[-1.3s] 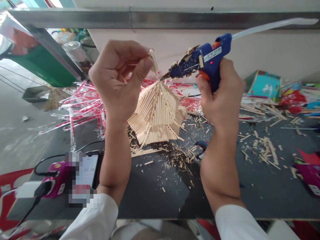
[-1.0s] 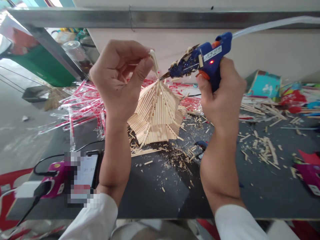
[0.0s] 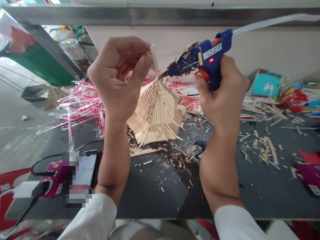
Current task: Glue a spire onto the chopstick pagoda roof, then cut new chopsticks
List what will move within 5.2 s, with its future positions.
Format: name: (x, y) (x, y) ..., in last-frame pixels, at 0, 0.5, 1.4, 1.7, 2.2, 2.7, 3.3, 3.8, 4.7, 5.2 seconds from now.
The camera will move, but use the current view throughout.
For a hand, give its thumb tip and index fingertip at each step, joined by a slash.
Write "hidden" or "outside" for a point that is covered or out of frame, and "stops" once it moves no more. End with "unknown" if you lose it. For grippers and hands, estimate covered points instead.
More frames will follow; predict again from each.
blue hot glue gun: (206, 57) (210, 56) (217, 101) (217, 103) (213, 114) (213, 114) (213, 114) (213, 114) (213, 114) (216, 108)
left hand: (153, 74)/(143, 48) (151, 74)/(146, 47) (159, 75)/(152, 51) (157, 79)/(151, 50) (153, 72)/(155, 49) (154, 69)/(153, 49) (158, 71)/(153, 49) (158, 71)/(154, 47) (161, 71)/(160, 49) (164, 75)/(158, 48)
right hand: (197, 78)/(202, 68) (200, 76)/(208, 67) (208, 100)/(224, 104) (203, 74)/(197, 73) (163, 65)/(164, 61) (162, 67)/(159, 51) (163, 66)/(157, 51) (160, 68)/(157, 51) (176, 60)/(179, 62) (226, 51)/(215, 67)

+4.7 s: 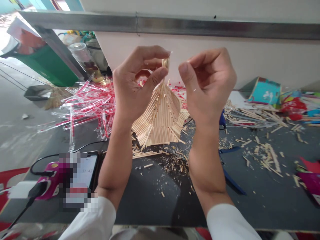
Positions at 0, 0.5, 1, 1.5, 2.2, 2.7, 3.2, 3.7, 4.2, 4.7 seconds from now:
blue hot glue gun: (222, 119) (219, 113) (219, 112) (253, 99) (223, 76) (213, 75) (212, 75) (213, 74) (208, 74) (207, 64)
left hand: (170, 75)/(170, 55) (172, 79)/(167, 54) (169, 78)/(165, 54) (168, 73)/(164, 53) (169, 70)/(165, 55) (169, 72)/(165, 56) (170, 70)/(166, 56) (170, 69)/(165, 56) (171, 70)/(164, 56) (168, 68)/(164, 55)
right hand: (184, 65)/(186, 67) (233, 59)/(221, 73) (214, 120)/(221, 120) (231, 108)/(234, 98) (209, 89)/(214, 89) (202, 89)/(206, 89) (203, 89)/(206, 87) (205, 89)/(207, 86) (200, 89)/(202, 87) (189, 81)/(202, 80)

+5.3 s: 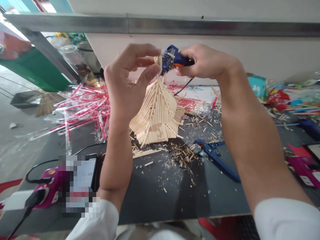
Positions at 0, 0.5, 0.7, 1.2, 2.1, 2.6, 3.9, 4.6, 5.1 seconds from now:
blue hot glue gun: (173, 59) (170, 59) (170, 60) (168, 60) (172, 57) (214, 58) (210, 74) (217, 90) (210, 118)
right hand: (179, 75)/(181, 72) (176, 74)/(173, 73) (175, 75)/(172, 75) (173, 75)/(174, 75) (177, 75)/(178, 72) (199, 77)/(207, 72) (201, 88)/(206, 83) (205, 101)/(216, 105) (214, 92)/(217, 92)

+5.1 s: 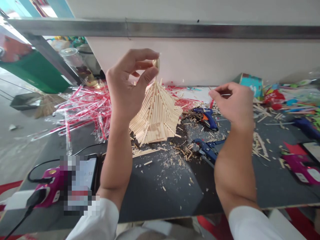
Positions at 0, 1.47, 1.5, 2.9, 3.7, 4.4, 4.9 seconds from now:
left hand: (159, 71)/(157, 56) (161, 72)/(158, 57) (161, 72)/(158, 57) (161, 74)/(157, 57) (164, 81)/(156, 57) (163, 86)/(156, 58) (160, 76)/(154, 55)
right hand: (211, 93)/(213, 93) (210, 91)/(214, 89) (209, 91)/(214, 89) (209, 89)/(211, 89) (217, 115)/(213, 113) (183, 125)/(179, 127) (189, 117)/(190, 116)

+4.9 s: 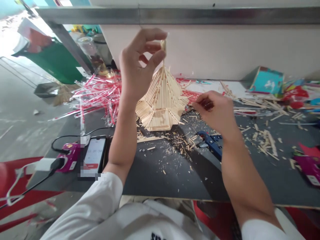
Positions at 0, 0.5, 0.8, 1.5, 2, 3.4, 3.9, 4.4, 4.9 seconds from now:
left hand: (168, 57)/(164, 37) (165, 53)/(166, 38) (166, 53)/(166, 36) (166, 58)/(164, 37) (165, 56)/(164, 42) (165, 56)/(161, 45) stops
right hand: (194, 105)/(195, 104) (185, 50)/(178, 43) (175, 55)/(169, 40) (169, 54)/(167, 38) (169, 52)/(169, 39) (168, 52)/(166, 48) (169, 52)/(167, 50) (168, 52)/(165, 50) (168, 52)/(165, 51)

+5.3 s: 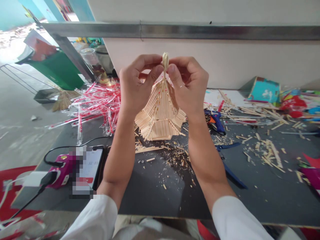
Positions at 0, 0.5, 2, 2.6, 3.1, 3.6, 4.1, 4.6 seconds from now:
left hand: (165, 70)/(163, 59) (165, 70)/(162, 60) (168, 67)/(164, 51) (168, 67)/(164, 52) (168, 69)/(165, 52) (169, 70)/(155, 46) (148, 64)/(144, 60) (148, 67)/(147, 64)
right hand: (169, 66)/(166, 65) (170, 66)/(166, 65) (169, 65)/(167, 69) (170, 66)/(166, 68) (174, 60)/(170, 53) (163, 62)/(157, 55) (163, 69)/(163, 63) (171, 62)/(159, 58)

